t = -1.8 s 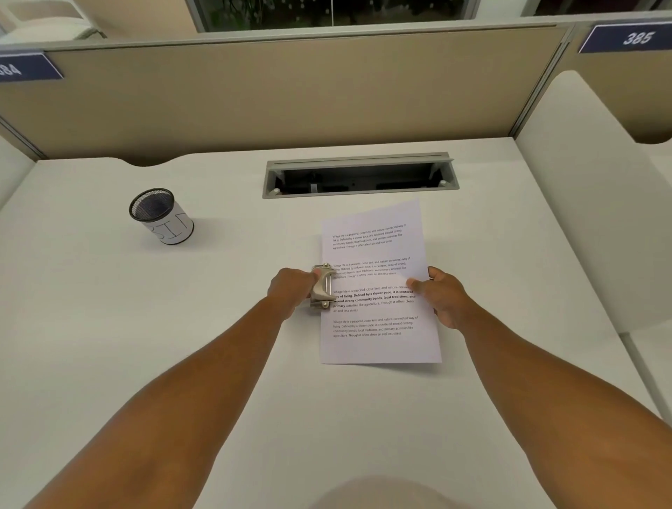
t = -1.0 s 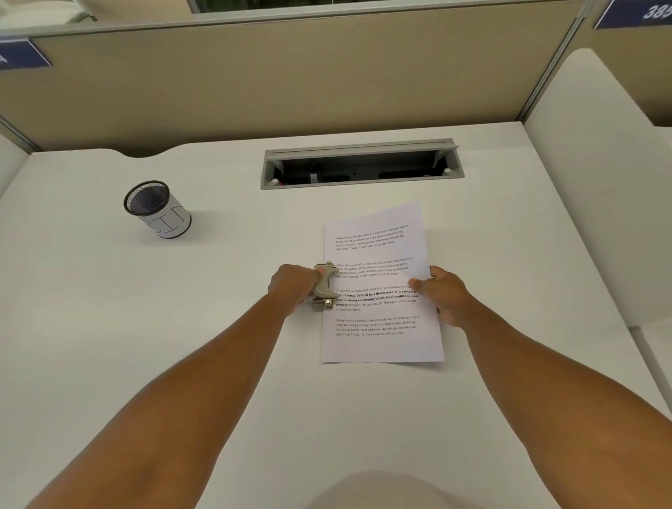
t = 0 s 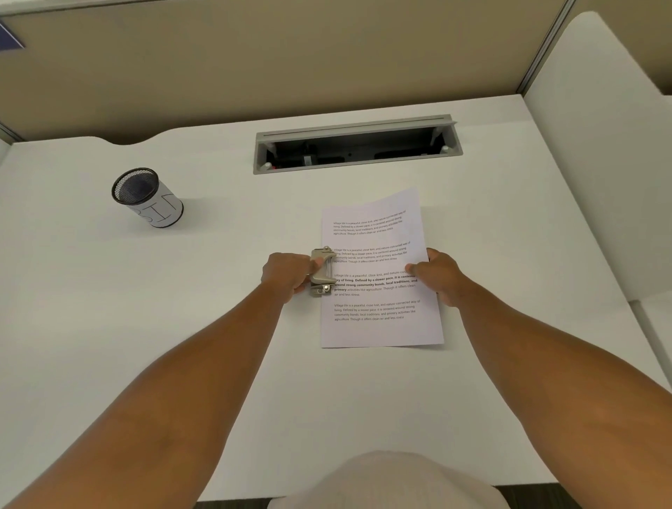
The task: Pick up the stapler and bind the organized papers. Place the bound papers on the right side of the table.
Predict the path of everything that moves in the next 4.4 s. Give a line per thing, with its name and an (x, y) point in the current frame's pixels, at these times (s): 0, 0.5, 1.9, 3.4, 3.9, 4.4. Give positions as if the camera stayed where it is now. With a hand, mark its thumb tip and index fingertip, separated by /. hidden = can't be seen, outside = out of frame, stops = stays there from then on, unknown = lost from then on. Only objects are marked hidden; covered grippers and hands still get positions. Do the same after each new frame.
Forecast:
printed white paper sheets: (379, 271) (378, 271) (378, 270) (403, 220) (406, 218) (413, 221)
left hand: (321, 261)/(313, 266) (321, 261)/(315, 262) (321, 260)/(314, 270) (346, 200)/(350, 209) (353, 227)/(348, 216) (354, 243)/(356, 224)
right hand: (408, 269)/(407, 259) (408, 269)/(407, 258) (409, 269)/(408, 258) (437, 228)/(437, 212) (438, 227)/(441, 211) (444, 229)/(446, 214)

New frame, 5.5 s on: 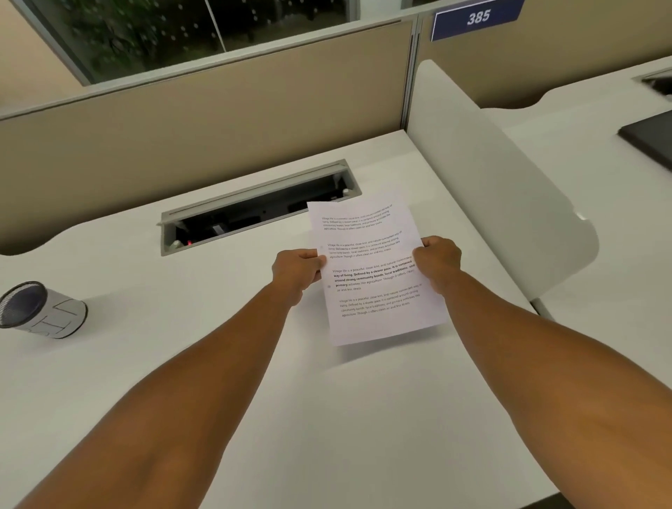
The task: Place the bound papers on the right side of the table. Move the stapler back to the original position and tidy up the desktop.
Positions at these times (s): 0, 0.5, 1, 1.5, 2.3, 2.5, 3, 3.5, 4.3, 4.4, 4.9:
printed white paper sheets: (374, 268) (400, 245) (409, 240) (416, 240) (417, 239) (419, 238) (419, 238) (424, 227) stops
left hand: (324, 260)/(323, 257) (355, 235)/(354, 232) (371, 236)/(361, 229) (376, 239)/(364, 229) (383, 238)/(368, 221) (386, 242)/(369, 221) (391, 246)/(364, 219) (351, 244)/(335, 224) (251, 300)/(242, 287) (239, 308)/(230, 296) (223, 331)/(215, 329)
right hand: (423, 254)/(414, 249) (454, 227)/(446, 215) (461, 221)/(460, 208) (437, 229)/(441, 222) (437, 227)/(442, 220) (437, 227)/(444, 219) (436, 224)/(443, 215) (389, 227)/(395, 214) (302, 285)/(306, 262) (293, 292)/(296, 269) (261, 333)/(263, 311)

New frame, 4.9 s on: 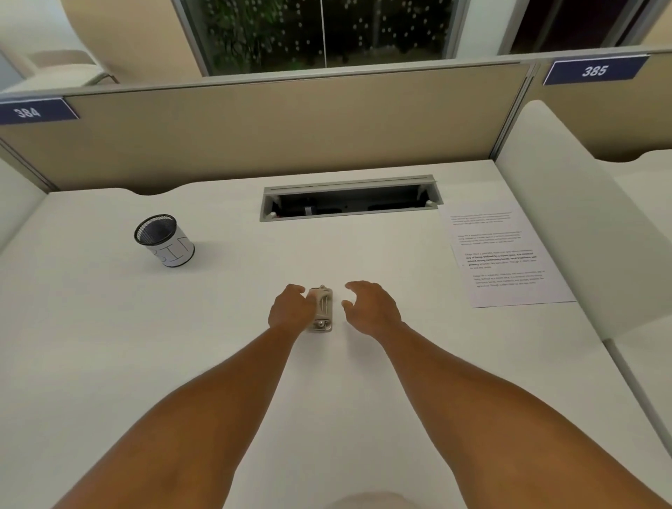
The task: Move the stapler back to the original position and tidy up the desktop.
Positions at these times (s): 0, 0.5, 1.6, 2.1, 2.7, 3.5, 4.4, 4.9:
metal hole punch (stapler): (320, 309) (319, 309) (209, 294) (188, 301) stops
left hand: (312, 290)/(302, 289) (312, 302)/(318, 303) (193, 298)/(204, 303) (170, 304)/(184, 300) (174, 290)/(161, 288) (299, 293)/(297, 291) (312, 304)/(314, 304) (318, 303)/(313, 305)
right hand: (345, 300)/(348, 283) (338, 317)/(336, 302) (315, 308)/(336, 285) (315, 308)/(336, 286) (318, 305)/(336, 285) (333, 294)/(323, 293) (330, 301)/(328, 297) (322, 300)/(320, 299)

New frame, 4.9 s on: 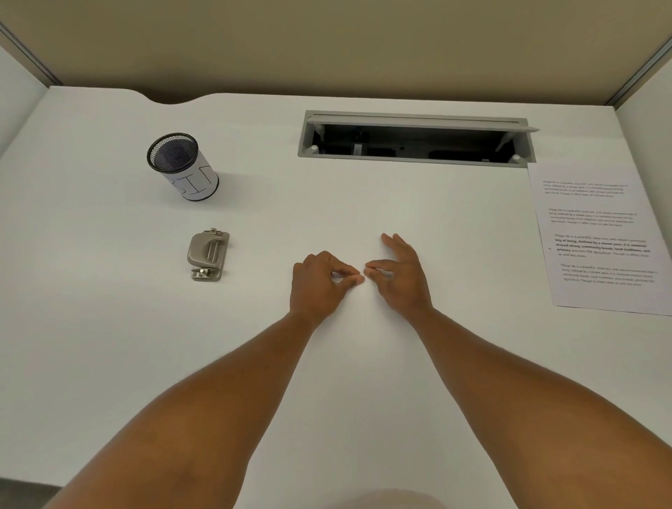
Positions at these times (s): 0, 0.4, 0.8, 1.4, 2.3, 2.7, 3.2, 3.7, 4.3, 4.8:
left hand: (364, 274)/(358, 274) (358, 271)/(355, 276) (350, 268)/(351, 272) (341, 260)/(348, 256) (345, 265)/(353, 269) (337, 257)/(348, 257) (356, 269)/(354, 266) (352, 266)/(349, 271) (346, 265)/(349, 270) (332, 265)/(340, 264)
right hand: (369, 269)/(366, 267) (374, 268)/(369, 272) (382, 262)/(374, 267) (371, 267)/(367, 267) (374, 272)/(367, 268) (377, 263)/(370, 267) (368, 267)/(364, 271) (370, 271)/(366, 272) (370, 270)/(369, 269) (379, 267)/(373, 264)

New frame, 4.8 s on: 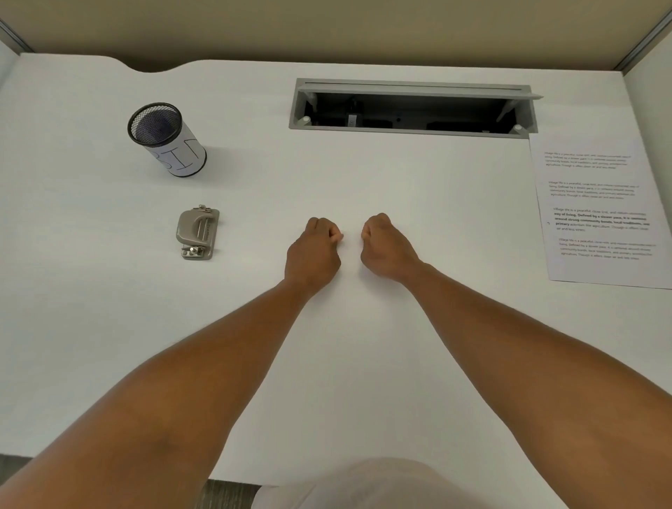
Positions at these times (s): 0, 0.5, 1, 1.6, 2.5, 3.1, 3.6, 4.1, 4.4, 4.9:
left hand: (325, 242)/(334, 241) (324, 236)/(332, 232) (326, 235)/(332, 231) (324, 234)/(332, 231) (344, 246)/(352, 246) (348, 243)/(349, 245) (326, 237)/(333, 239) (344, 246)/(341, 245) (348, 245)/(344, 247) (340, 244)/(342, 249)
right hand: (374, 243)/(367, 241) (365, 241)/(359, 240) (352, 243)/(347, 248) (362, 249)/(353, 248) (357, 241)/(354, 242) (360, 244)/(358, 248) (375, 238)/(366, 241) (363, 246)/(361, 248) (366, 247)/(367, 247) (369, 252)/(364, 249)

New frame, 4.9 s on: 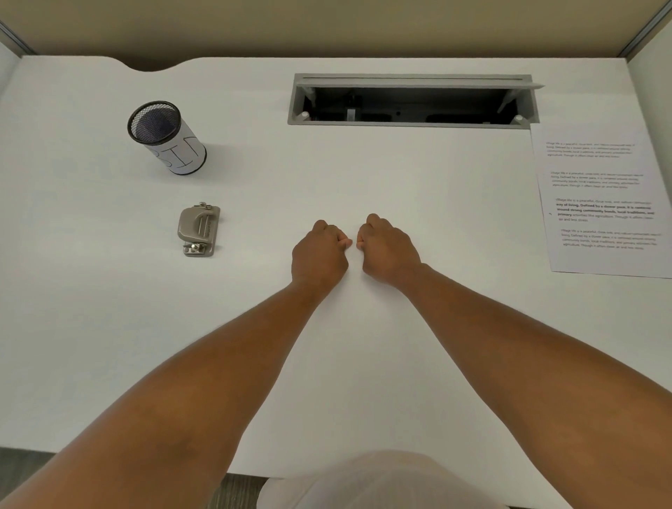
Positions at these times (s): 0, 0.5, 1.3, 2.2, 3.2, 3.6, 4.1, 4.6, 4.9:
left hand: (340, 238)/(342, 243) (324, 235)/(326, 237) (342, 239)/(348, 242) (315, 247)/(333, 242) (312, 245)/(329, 240) stops
right hand: (369, 246)/(364, 243) (368, 242)/(367, 245) (371, 248)/(363, 247) (385, 228)/(375, 232) (374, 245)/(367, 248) (367, 243)/(361, 246) (363, 244)/(362, 250) (370, 249)/(363, 240) (383, 230)/(373, 230)

